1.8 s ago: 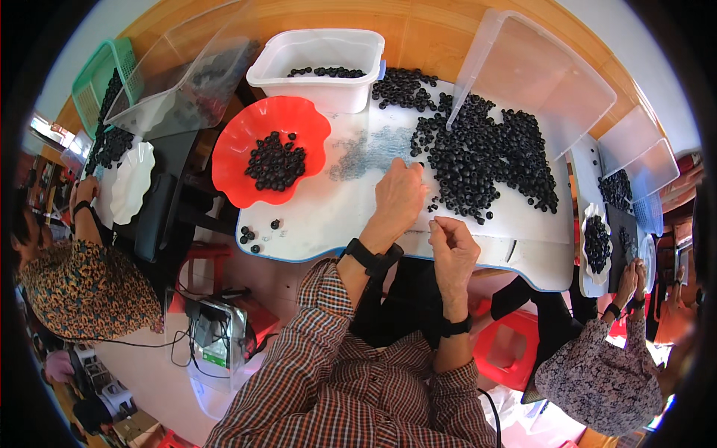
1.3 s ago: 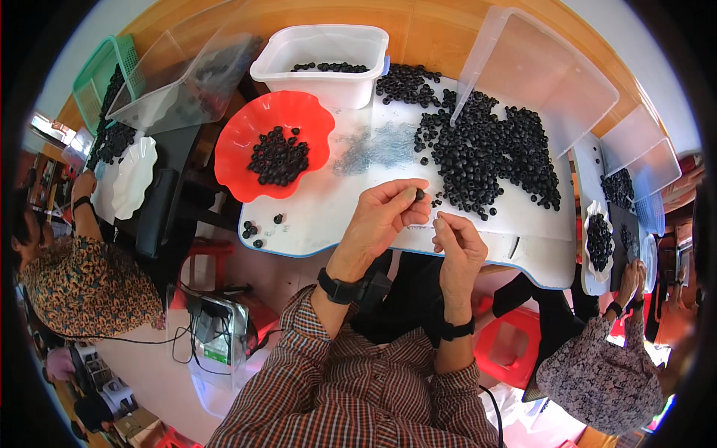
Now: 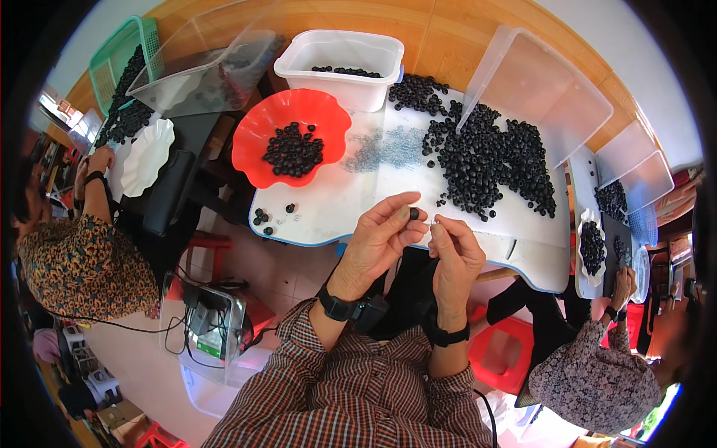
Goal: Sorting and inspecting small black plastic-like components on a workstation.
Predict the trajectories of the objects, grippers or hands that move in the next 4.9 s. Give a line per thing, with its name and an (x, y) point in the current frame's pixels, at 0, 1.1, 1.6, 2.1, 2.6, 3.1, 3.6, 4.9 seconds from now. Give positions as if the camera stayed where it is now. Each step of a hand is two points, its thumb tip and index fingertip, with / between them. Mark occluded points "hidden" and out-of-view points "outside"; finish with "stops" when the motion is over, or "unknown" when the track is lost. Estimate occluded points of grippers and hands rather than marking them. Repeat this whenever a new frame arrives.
small black round cap: (413, 213) (415, 220) (420, 226) (416, 226) (395, 246) (397, 239) (394, 229) (418, 220)
left hand: (401, 210)/(416, 201) (403, 218)/(416, 206) (407, 222)/(421, 211) (407, 224)/(417, 214) (388, 246)/(397, 239) (390, 235)/(399, 230) (386, 226)/(396, 220) (406, 216)/(417, 210)
right hand: (435, 229)/(438, 218) (439, 235)/(441, 223) (432, 233)/(432, 222) (424, 233)/(425, 223) (401, 251)/(400, 247) (406, 237)/(406, 237) (421, 220)/(420, 209) (422, 230)/(425, 219)

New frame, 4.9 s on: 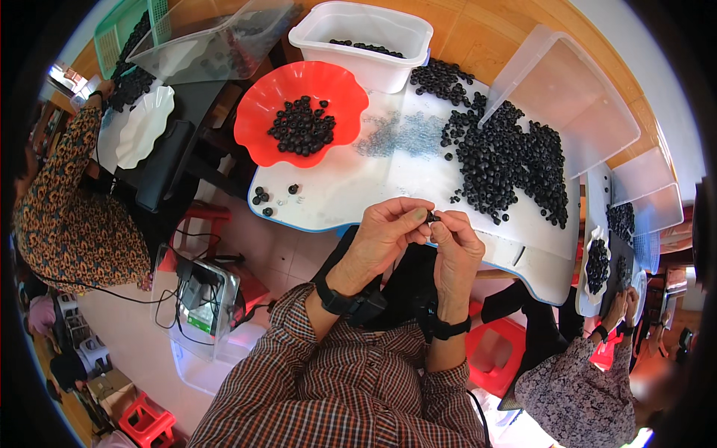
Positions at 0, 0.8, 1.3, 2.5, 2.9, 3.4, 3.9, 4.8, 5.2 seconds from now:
small black round cap: (430, 216) (430, 216) (429, 219) (405, 212) (393, 204) (391, 211) (327, 150) hidden hidden
left hand: (417, 211)/(430, 205) (420, 213)/(429, 205) (419, 214)/(428, 206) (391, 209)/(408, 199) (378, 197)/(399, 193) (376, 204)/(391, 200) (311, 140)/(337, 138) (400, 188)/(401, 185) (408, 199)/(405, 194)
right hand: (432, 227)/(438, 216) (433, 224)/(437, 217) (429, 225)/(436, 220) (416, 233)/(421, 226) (410, 231)/(415, 223) (409, 230)/(411, 226) (415, 229)/(419, 226) (420, 223)/(424, 222) (424, 222)/(425, 220)

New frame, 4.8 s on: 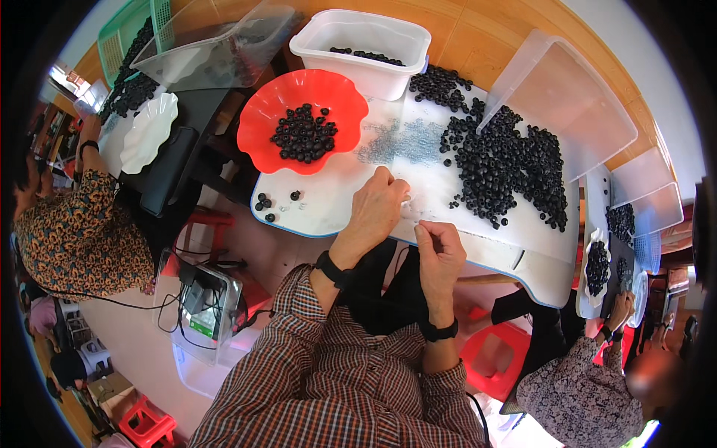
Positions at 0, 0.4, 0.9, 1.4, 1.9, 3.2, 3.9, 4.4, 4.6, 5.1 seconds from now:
small black round cap: (447, 162) (447, 162) (447, 162) (447, 162) (447, 162) (447, 162) (445, 183) (444, 200) (445, 208) (445, 214)
left hand: (401, 195)/(402, 191) (409, 205)/(406, 201) (422, 223)/(424, 215) (426, 222)/(426, 221) (424, 215)/(427, 219) (431, 178)/(429, 174) (446, 172)/(443, 164) (437, 192)/(449, 194) (437, 201)/(450, 201) (437, 209)/(449, 207)
right hand: (420, 229)/(424, 227) (425, 228)/(425, 226) (437, 224)/(424, 230) (434, 227)/(426, 230) (437, 226)/(431, 227) (453, 227)/(447, 227) (457, 229)/(450, 228) (466, 226)/(462, 221) (463, 224)/(460, 218) (453, 223)/(454, 217)

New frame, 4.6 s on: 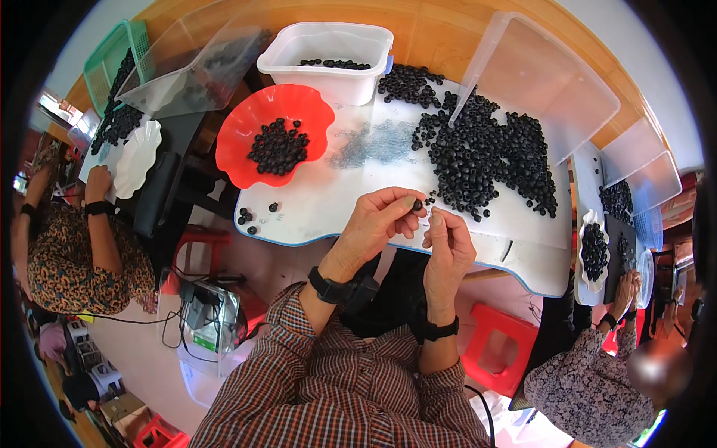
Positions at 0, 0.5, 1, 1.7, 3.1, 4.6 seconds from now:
small black round cap: (417, 205) (417, 211) (408, 215) (393, 213) (402, 214) (397, 217)
left hand: (407, 198)/(422, 197) (408, 206)/(422, 204) (401, 211)/(414, 208) (385, 210)/(399, 206) stops
right hand: (437, 219)/(434, 213) (427, 220)/(428, 213) (415, 222)/(418, 216) (401, 218)/(404, 217) (413, 219)/(418, 215) (405, 222)/(406, 217)

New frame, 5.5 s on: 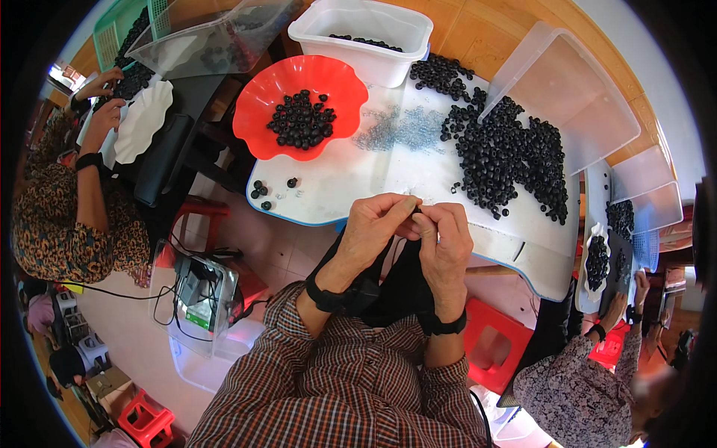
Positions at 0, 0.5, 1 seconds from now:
left hand: (411, 200)/(420, 205) (409, 204)/(416, 209) (394, 196)/(413, 200)

